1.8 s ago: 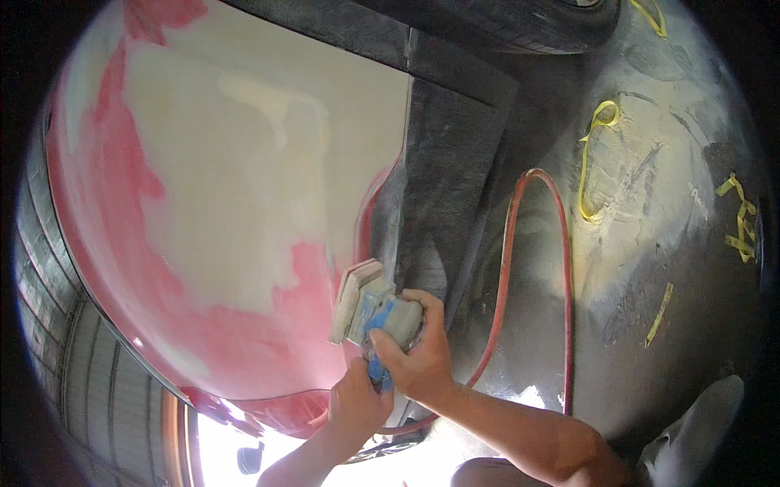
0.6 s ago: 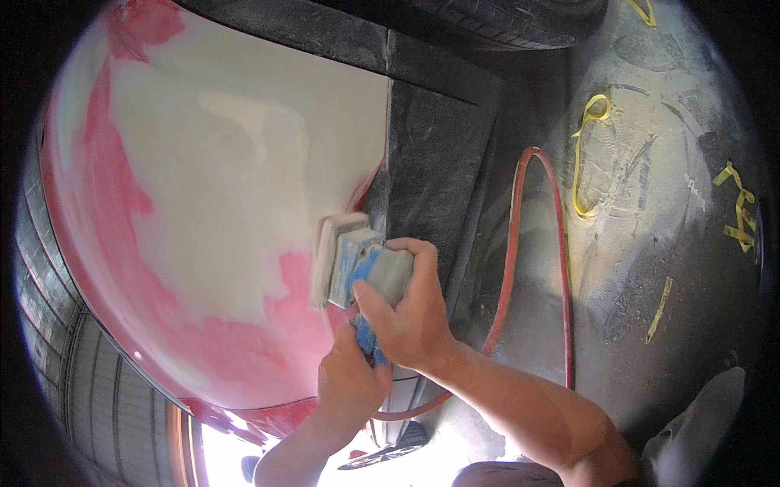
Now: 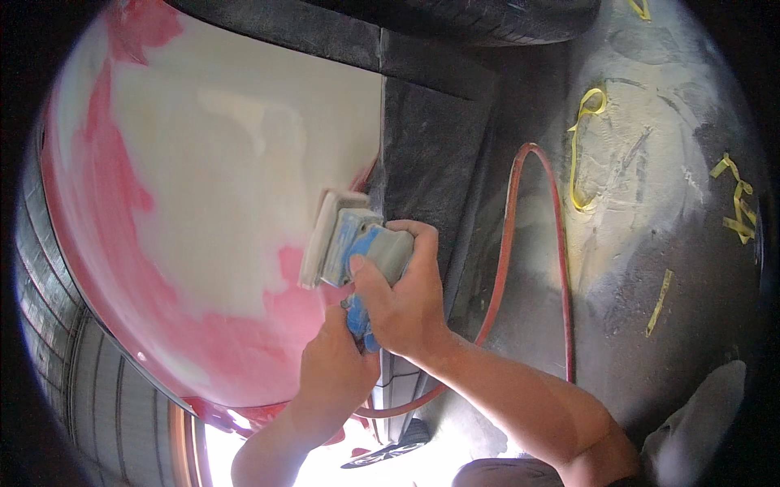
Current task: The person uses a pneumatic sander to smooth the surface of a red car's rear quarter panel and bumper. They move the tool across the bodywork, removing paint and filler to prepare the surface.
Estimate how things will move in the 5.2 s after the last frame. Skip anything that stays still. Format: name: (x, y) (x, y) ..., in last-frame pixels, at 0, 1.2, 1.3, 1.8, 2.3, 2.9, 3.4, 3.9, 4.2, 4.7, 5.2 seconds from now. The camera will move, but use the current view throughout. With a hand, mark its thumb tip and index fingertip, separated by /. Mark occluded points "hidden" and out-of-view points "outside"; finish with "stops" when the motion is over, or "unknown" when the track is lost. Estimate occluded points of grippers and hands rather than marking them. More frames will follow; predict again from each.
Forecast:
blue and grey pneumatic sander: (355, 250) (359, 243) (359, 278) (524, 218) (545, 198) (534, 204) (536, 208) (530, 208) (534, 205) (562, 190) (485, 285)
red air hose: (513, 195) (523, 192) (516, 200) (457, 373) (474, 362) (482, 361) (476, 375) (475, 378) (480, 372) (510, 339) (467, 355)
left hand: (370, 332)/(349, 311) (377, 330)/(350, 308) (381, 360)/(355, 341) (416, 298)/(387, 260) (450, 210)/(408, 160) (426, 306)/(380, 285) (397, 286)/(359, 250) (419, 153)/(360, 91) (325, 129)/(231, 93) (219, 339)/(178, 361) (264, 375)/(231, 395)
right hand: (355, 264)/(391, 231) (366, 257)/(401, 225) (357, 299)/(392, 255) (542, 224)/(560, 200) (566, 201)/(575, 189) (554, 205)/(565, 197) (554, 202)/(560, 201) (552, 203)/(559, 203) (554, 202)/(561, 199) (590, 172)/(559, 168) (516, 313)/(489, 257)

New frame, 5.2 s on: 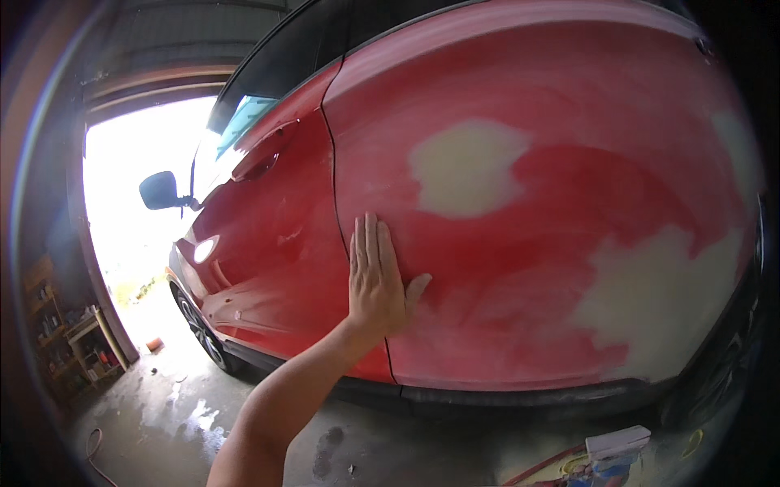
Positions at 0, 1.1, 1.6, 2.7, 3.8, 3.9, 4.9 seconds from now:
blue and grey pneumatic sander: (613, 460) hidden hidden (667, 332) (694, 289) (692, 292) (727, 249)
red air hose: (536, 469) hidden hidden (715, 419) hidden hidden hidden

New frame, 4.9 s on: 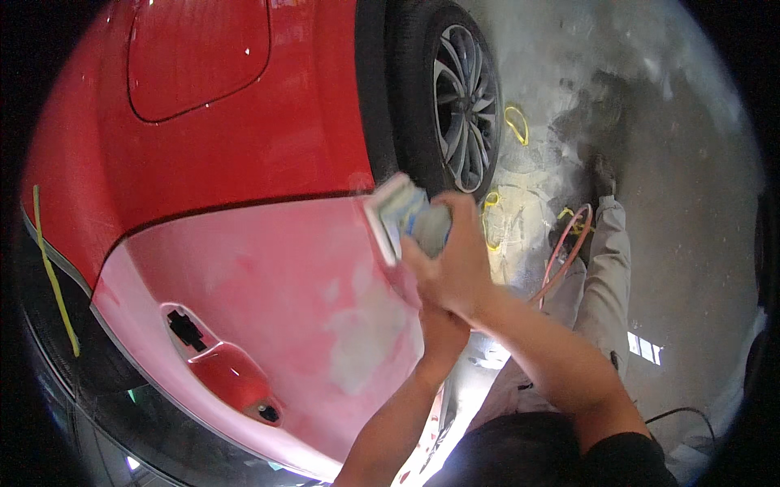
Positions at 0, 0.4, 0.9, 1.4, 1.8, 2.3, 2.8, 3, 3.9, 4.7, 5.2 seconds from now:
blue and grey pneumatic sander: (406, 220) (402, 207) (407, 229) (436, 288) (425, 267) (424, 316) (408, 316) (401, 305) (394, 285) (409, 272) (404, 281)
red air hose: (569, 258) (573, 253) (568, 260) (555, 267) (549, 264) (548, 278) (541, 275) (542, 272) (548, 278) (542, 274) (522, 316)
left hand: (474, 294)/(450, 268) (474, 289)/(451, 261) (466, 296)/(458, 273) (472, 317)/(463, 297) (475, 309)/(465, 286) (465, 346)/(454, 325) (466, 350)/(453, 329) (463, 344)/(449, 319) (461, 344)/(444, 315) (473, 326)/(460, 301) (469, 350)/(440, 326)
right hand: (408, 241)/(440, 202) (404, 233)/(438, 192) (412, 254)/(440, 213) (438, 307)/(456, 276) (427, 290)/(449, 253) (429, 332)/(442, 298) (417, 331)/(427, 285) (407, 324)/(422, 276) (399, 307)/(422, 260) (418, 300)/(435, 256) (382, 335)/(401, 269)

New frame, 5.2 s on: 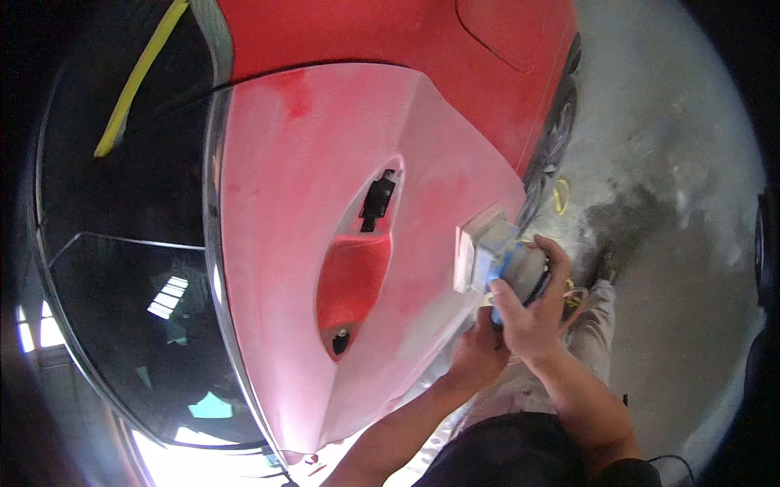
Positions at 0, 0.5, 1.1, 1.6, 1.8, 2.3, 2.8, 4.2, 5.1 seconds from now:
blue and grey pneumatic sander: (498, 261) (438, 289) (436, 294) (440, 284) (442, 267) (419, 288) (417, 323) (340, 348) (418, 277)
red air hose: (575, 304) (520, 362) (432, 427) (518, 435) (512, 429) (449, 464) (484, 455) (468, 466) (449, 440)
left hand: (507, 336)/(491, 310) (521, 353)/(499, 317) (524, 364)/(521, 341) (536, 355)/(529, 330) (528, 350)/(525, 327) (515, 355)/(503, 324) (448, 395)/(430, 380) (404, 418)/(382, 409) (547, 328)/(529, 292)
right hand: (493, 288)/(532, 244) (426, 332)/(451, 280) (415, 333)/(435, 283) (418, 325)/(441, 276) (416, 317)/(448, 266) (408, 332)/(439, 282) (405, 347)/(431, 305) (338, 348)/(366, 312) (416, 333)/(402, 279)

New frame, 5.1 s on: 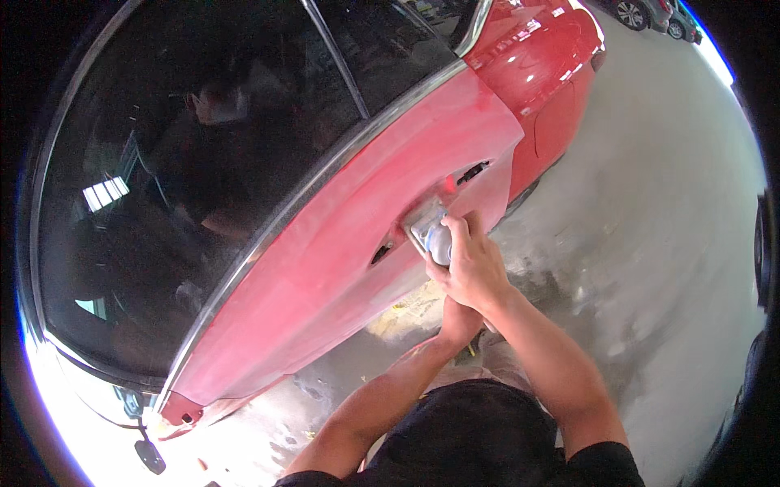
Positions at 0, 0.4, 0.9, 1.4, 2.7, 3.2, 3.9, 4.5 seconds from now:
blue and grey pneumatic sander: (431, 233) (429, 230) (437, 233) (462, 224) (414, 256) (414, 259) (407, 269) (411, 268)
red air hose: (417, 357) (411, 346) (405, 346) hidden (376, 437) (388, 422) (393, 401) (392, 398)
left hand: (487, 294)/(480, 271) (492, 292)/(482, 266) (497, 300)/(489, 274) (488, 280)/(477, 253) (434, 328)/(416, 316) (427, 333)/(420, 315) (389, 333)/(381, 322) (390, 329)/(382, 316)
right hand: (431, 258)/(448, 219) (430, 256)/(446, 218) (434, 257)/(451, 221) (438, 251)/(473, 217) (415, 253)/(439, 238) (413, 259)/(446, 243) (401, 269)/(443, 262) (411, 268)/(447, 262)

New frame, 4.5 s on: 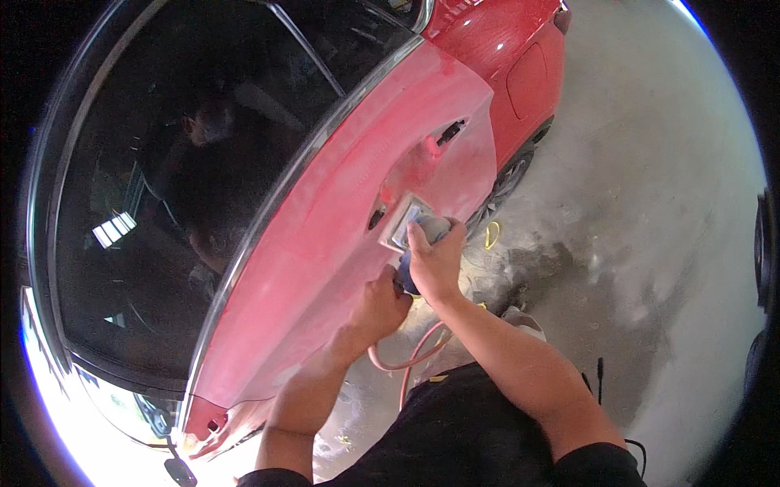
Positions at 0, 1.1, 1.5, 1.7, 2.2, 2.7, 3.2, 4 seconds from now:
blue and grey pneumatic sander: (414, 230) (372, 247) (370, 246) (371, 236) (370, 240) (373, 265) (451, 208) (450, 171)
red air hose: (412, 362) (467, 275) (463, 267) (467, 263) (468, 268) (470, 276) (449, 317) (440, 292)
left hand: (403, 293)/(394, 281) (395, 315)/(372, 301) (399, 316)/(369, 287) (398, 305)/(370, 275) (396, 304)/(373, 288) (404, 324)/(381, 306) (443, 272)/(433, 261) (433, 228)/(424, 220)
right hand: (413, 227)/(447, 221) (373, 258)/(400, 231) (375, 255)/(401, 226) (376, 245)/(402, 220) (373, 246)/(399, 224) (375, 272)/(401, 247) (449, 209)/(474, 202) (446, 172)/(478, 172)

